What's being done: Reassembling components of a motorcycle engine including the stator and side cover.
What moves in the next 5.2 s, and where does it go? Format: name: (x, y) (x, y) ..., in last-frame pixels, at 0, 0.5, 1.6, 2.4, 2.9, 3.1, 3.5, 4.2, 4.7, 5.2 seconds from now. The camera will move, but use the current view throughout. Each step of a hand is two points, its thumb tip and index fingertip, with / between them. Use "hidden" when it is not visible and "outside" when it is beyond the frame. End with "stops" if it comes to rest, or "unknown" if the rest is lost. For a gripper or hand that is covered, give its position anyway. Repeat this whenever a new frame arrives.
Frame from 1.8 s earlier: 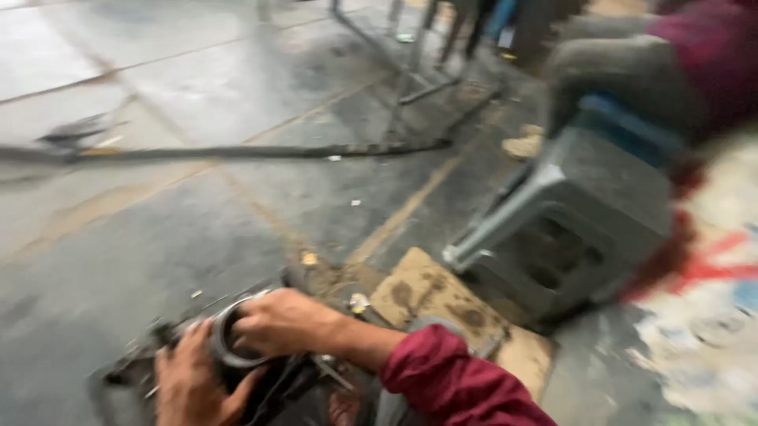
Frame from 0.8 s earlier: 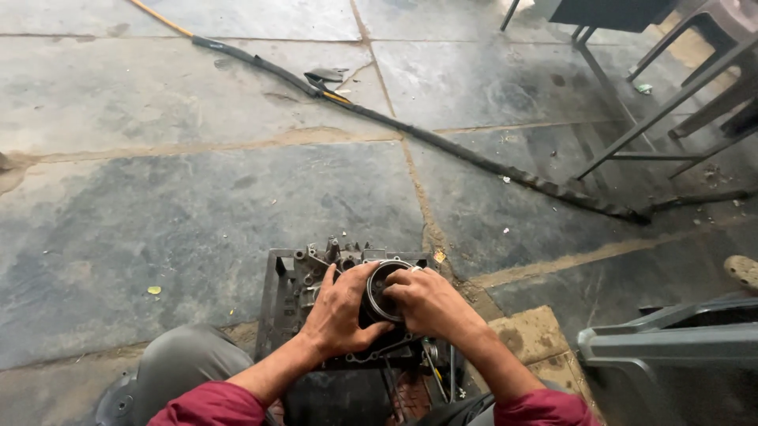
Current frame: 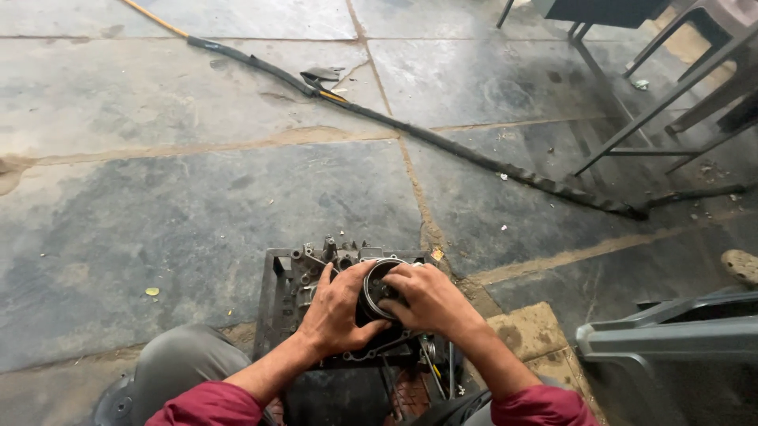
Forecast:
small steel flywheel nut: hidden hidden hidden hidden hidden hidden hidden hidden (418, 278) (385, 291)
left hand: (384, 324)/(372, 259) (385, 325)/(372, 259) (385, 326)/(373, 264) (386, 326)/(373, 263) (384, 327)/(375, 269) (383, 326)/(378, 276) (382, 326)/(379, 277) (384, 326)/(372, 265) (381, 327)/(366, 262) (380, 326)/(366, 261)
right hand: (384, 302)/(381, 283) (390, 294)/(385, 286) (389, 306)/(381, 281) (388, 294)/(387, 284) (388, 304)/(382, 283) (390, 297)/(382, 285) (396, 298)/(384, 290) (390, 292)/(383, 283) (400, 287)/(391, 270) (393, 298)/(383, 283)

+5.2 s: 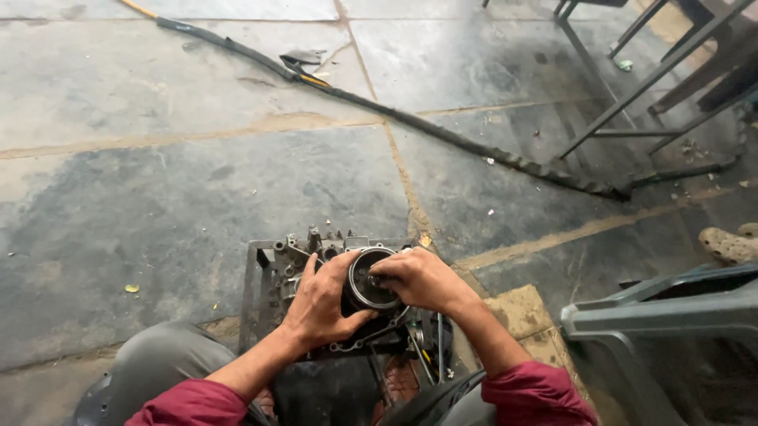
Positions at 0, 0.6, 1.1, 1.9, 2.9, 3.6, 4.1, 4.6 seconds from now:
right hand: (384, 286)/(374, 272) (384, 288)/(378, 277) (394, 288)/(379, 279) (392, 285)/(377, 278) (385, 285)/(393, 268) (382, 281)/(395, 272) (382, 281)/(393, 270) (383, 280)/(384, 264)

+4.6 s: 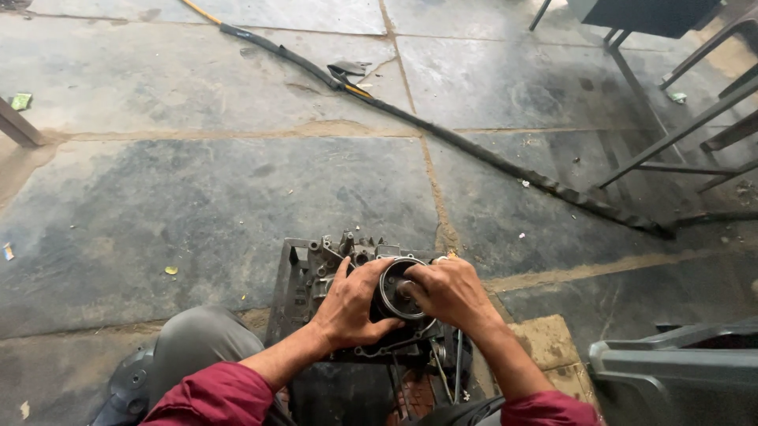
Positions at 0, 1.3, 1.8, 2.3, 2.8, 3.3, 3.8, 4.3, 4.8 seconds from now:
small steel flywheel nut: (405, 285) (467, 297) (467, 297) hidden hidden hidden hidden (407, 302) (405, 303)
right hand: (404, 289)/(406, 274) outside outside (403, 338)/(398, 301) (404, 317)/(405, 305) (401, 303)/(410, 299) (402, 311)/(407, 294) (403, 310)/(416, 302) (398, 309)/(417, 303)

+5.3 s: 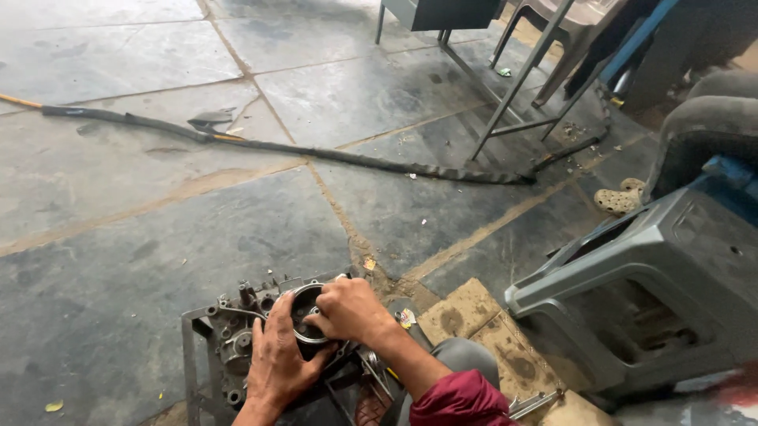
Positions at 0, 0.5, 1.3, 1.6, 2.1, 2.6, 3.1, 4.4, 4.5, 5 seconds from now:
right hand: (310, 323)/(325, 311) (306, 319)/(315, 307) (310, 322)/(326, 308) (311, 319)/(324, 307) (307, 320)/(324, 303) (311, 322)/(324, 307) (314, 320)/(321, 306) (306, 315)/(324, 308) (302, 317)/(319, 312) (303, 330)/(310, 328)

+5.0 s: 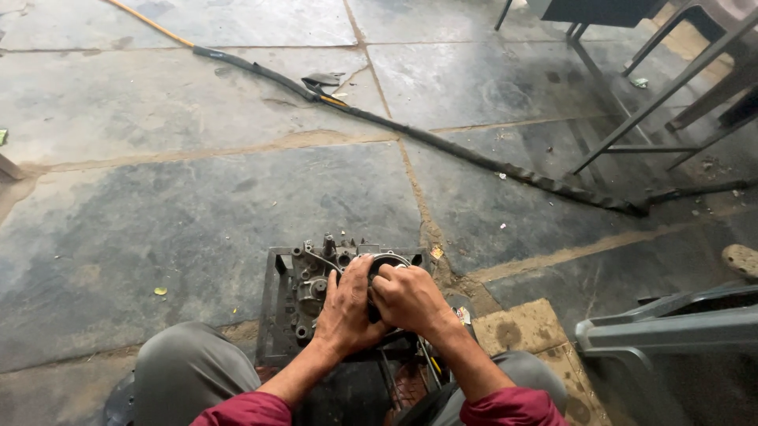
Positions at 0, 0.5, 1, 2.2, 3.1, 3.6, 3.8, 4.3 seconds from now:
right hand: (374, 292)/(381, 292) (382, 284)/(387, 277) (381, 285)/(389, 282) (390, 288)/(391, 282) (389, 287)/(389, 283) (384, 282)/(391, 281) (384, 281)/(391, 279) (425, 252)/(436, 243)

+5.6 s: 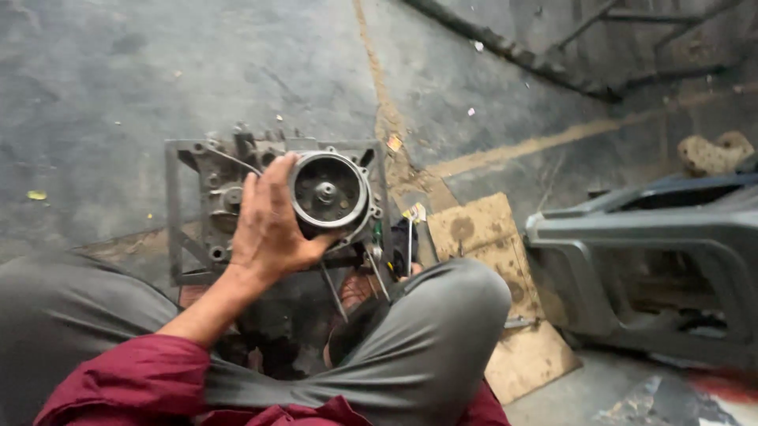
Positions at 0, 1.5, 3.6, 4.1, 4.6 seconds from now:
silver ring spanner: (410, 248) (395, 195) (353, 368) hidden hidden
left hand: (337, 233)/(288, 155) (340, 244)/(279, 155) (348, 251)/(315, 180) (349, 250)/(320, 181) (357, 250)/(316, 171)
right hand: (448, 248)/(445, 252) (365, 195)/(368, 191) (384, 409)/(385, 397) unknown

